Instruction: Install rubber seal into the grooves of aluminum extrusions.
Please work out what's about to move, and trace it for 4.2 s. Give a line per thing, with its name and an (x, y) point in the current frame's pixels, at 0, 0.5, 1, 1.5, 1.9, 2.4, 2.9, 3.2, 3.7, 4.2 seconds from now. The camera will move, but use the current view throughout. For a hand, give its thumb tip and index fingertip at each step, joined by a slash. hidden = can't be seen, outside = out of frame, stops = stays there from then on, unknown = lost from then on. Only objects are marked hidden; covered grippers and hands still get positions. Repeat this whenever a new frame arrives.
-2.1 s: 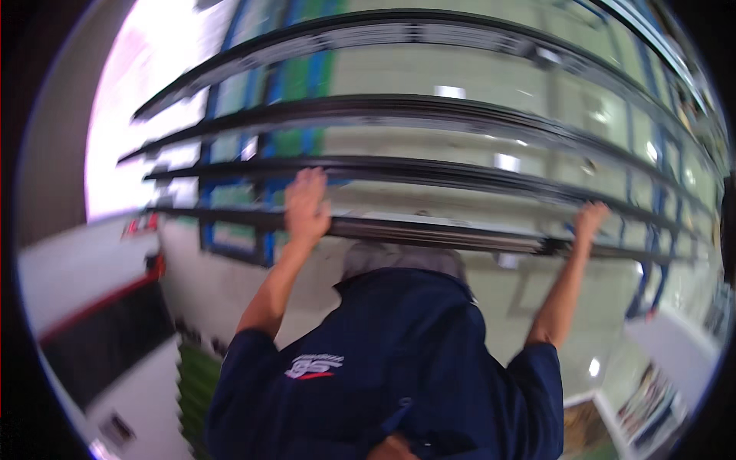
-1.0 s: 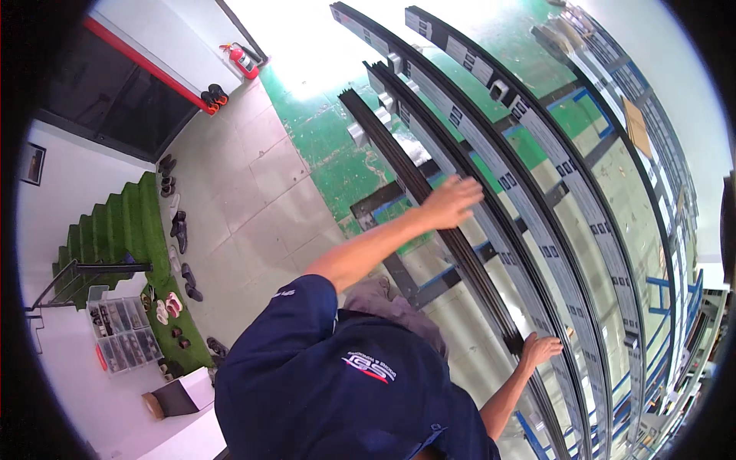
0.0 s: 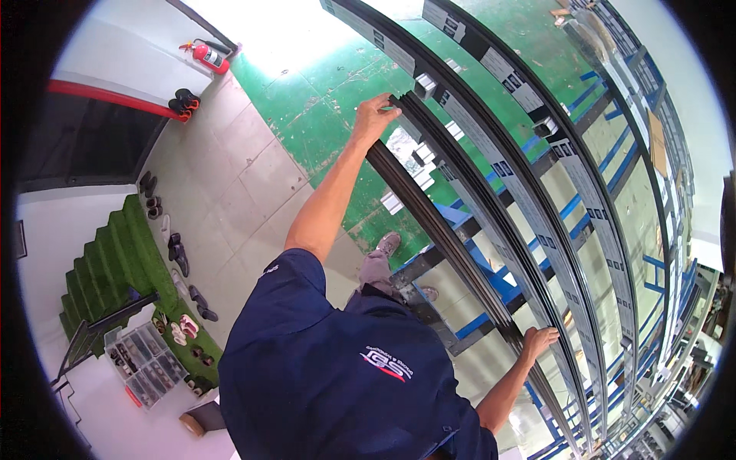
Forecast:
right hand: (537, 329)/(557, 328) (540, 332)/(559, 332) (516, 304)/(543, 301) (525, 321)/(549, 315) (536, 331)/(558, 326) (540, 329)/(561, 329) (534, 329)/(558, 325) (533, 325)/(557, 322) (530, 327)/(553, 322) (529, 330)/(554, 326)

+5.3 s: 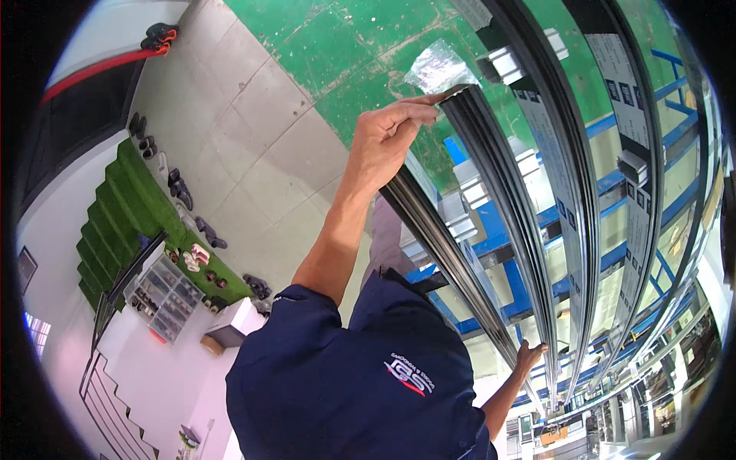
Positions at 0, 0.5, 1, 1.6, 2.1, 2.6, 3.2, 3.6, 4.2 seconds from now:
long black rubber seal strip: (543, 287) (543, 292) (544, 299) (545, 306) (545, 329) (553, 351) (557, 336) (548, 397) (554, 373)
left hand: (419, 122)/(437, 112) (421, 119)/(435, 106) (426, 122)/(440, 99) (427, 116)/(439, 90) (507, 294)/(530, 286) (513, 318)/(539, 319) (523, 295)/(547, 293) (544, 384)/(546, 381) (558, 374)/(556, 372)
right hand: (525, 342)/(547, 344) (526, 341)/(549, 342) (525, 340)/(549, 342) (527, 335)/(550, 337) (525, 330)/(547, 333) (525, 321)/(546, 323) (496, 376)/(500, 369) (477, 380)/(477, 375) (467, 400)/(465, 396)

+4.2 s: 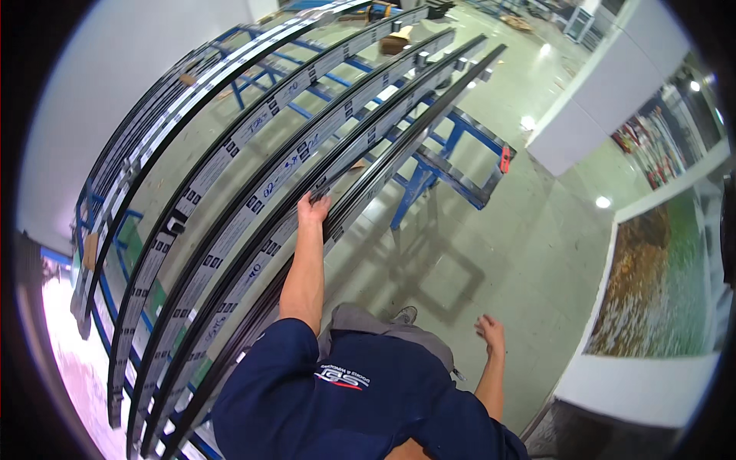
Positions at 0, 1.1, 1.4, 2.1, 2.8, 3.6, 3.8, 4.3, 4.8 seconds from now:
long black rubber seal strip: (319, 193) (344, 159) (345, 157) (350, 167) (320, 182) (286, 220) (297, 207) (347, 149) (385, 114)
left hand: (309, 190)/(318, 187) (324, 170)/(337, 168) (320, 179)/(334, 179) (407, 129)/(399, 115) (364, 167)/(351, 155) (289, 247)/(277, 236) (309, 227)/(286, 224) (395, 142)/(375, 129) (381, 145)/(370, 130)
right hand: (480, 318)/(482, 314) (399, 112)/(400, 112) (407, 103)/(411, 103) (407, 109)/(412, 102) (405, 110)/(410, 105) (410, 106)/(418, 99) (410, 104)/(418, 98) (401, 112)/(406, 103) (433, 84)/(433, 83)

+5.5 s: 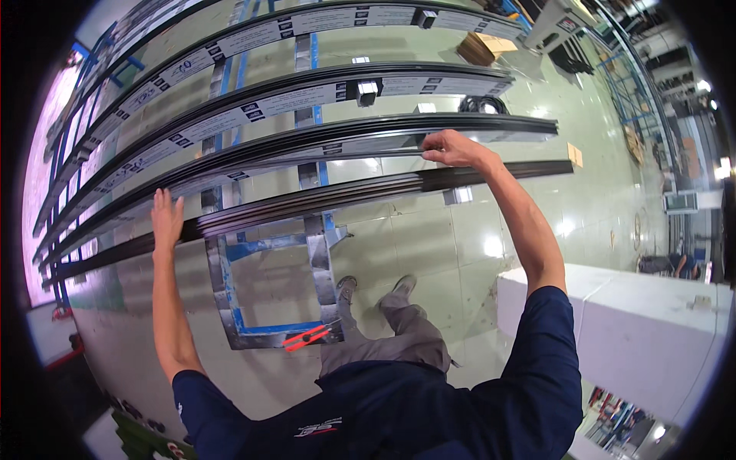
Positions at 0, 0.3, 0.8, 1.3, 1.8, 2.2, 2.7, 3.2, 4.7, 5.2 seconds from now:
long black rubber seal strip: (207, 171) (249, 152) (308, 136) (339, 131) (387, 132) (410, 124) (407, 117) (326, 131) (254, 151) (232, 156)
left hand: (183, 199)/(170, 186) (252, 171)/(236, 159) (238, 182)/(225, 166) (233, 186)/(219, 171) (425, 149)/(414, 122) (551, 163)/(555, 141) (539, 161)/(540, 138) (502, 162)/(502, 133) (414, 164)/(407, 130) (382, 165)/(371, 132)
right hand: (425, 160)/(425, 157) (451, 147)/(449, 145) (549, 146)/(550, 149) (559, 143)/(558, 146) (553, 143)/(556, 146) (551, 142)/(552, 144) (553, 143)/(554, 133) (540, 155)/(541, 134) (444, 154)/(429, 131) (420, 151)/(401, 133)

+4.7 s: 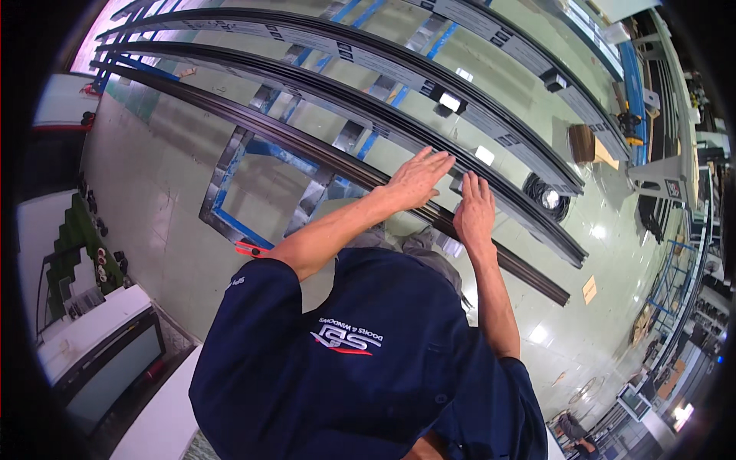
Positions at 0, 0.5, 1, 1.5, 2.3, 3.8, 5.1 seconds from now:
long black rubber seal strip: (316, 85) (298, 77) (278, 72) (299, 69) (374, 108) (234, 55) (179, 47)
left hand: (436, 190)/(452, 159) (410, 171)/(421, 138) (349, 129)/(360, 108) (279, 82)/(277, 65) (292, 103)/(286, 79) (222, 84)/(220, 62) (196, 77)/(201, 65)
right hand: (467, 202)/(469, 174) (448, 184)/(444, 158) (439, 186)/(434, 159) (448, 192)/(446, 164) (554, 265)/(572, 257) (399, 132)/(417, 128) (220, 76)/(224, 66)

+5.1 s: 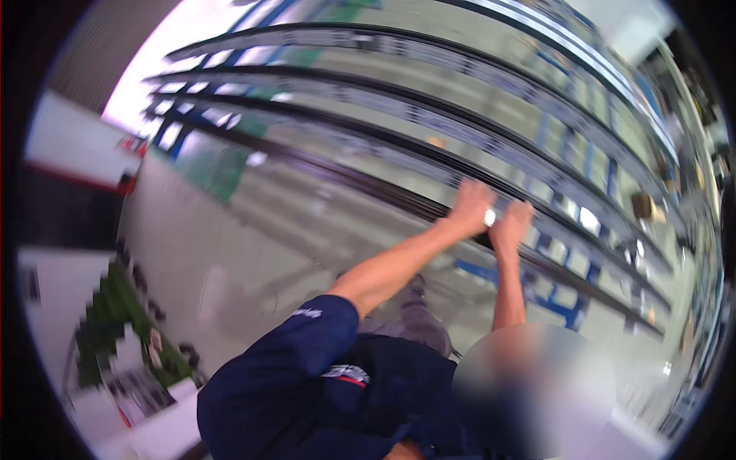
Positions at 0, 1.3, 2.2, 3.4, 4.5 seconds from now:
long black rubber seal strip: (403, 145) (281, 105) (268, 118) (203, 106) (171, 101)
left hand: (480, 211)/(488, 197) (174, 211)/(178, 211) (182, 114)/(182, 98) (176, 117)/(182, 100) (152, 104)/(152, 102)
right hand: (505, 215)/(514, 206) (333, 131)/(341, 125) (395, 178)/(417, 171) (216, 126)/(228, 111) (190, 119)/(197, 103)

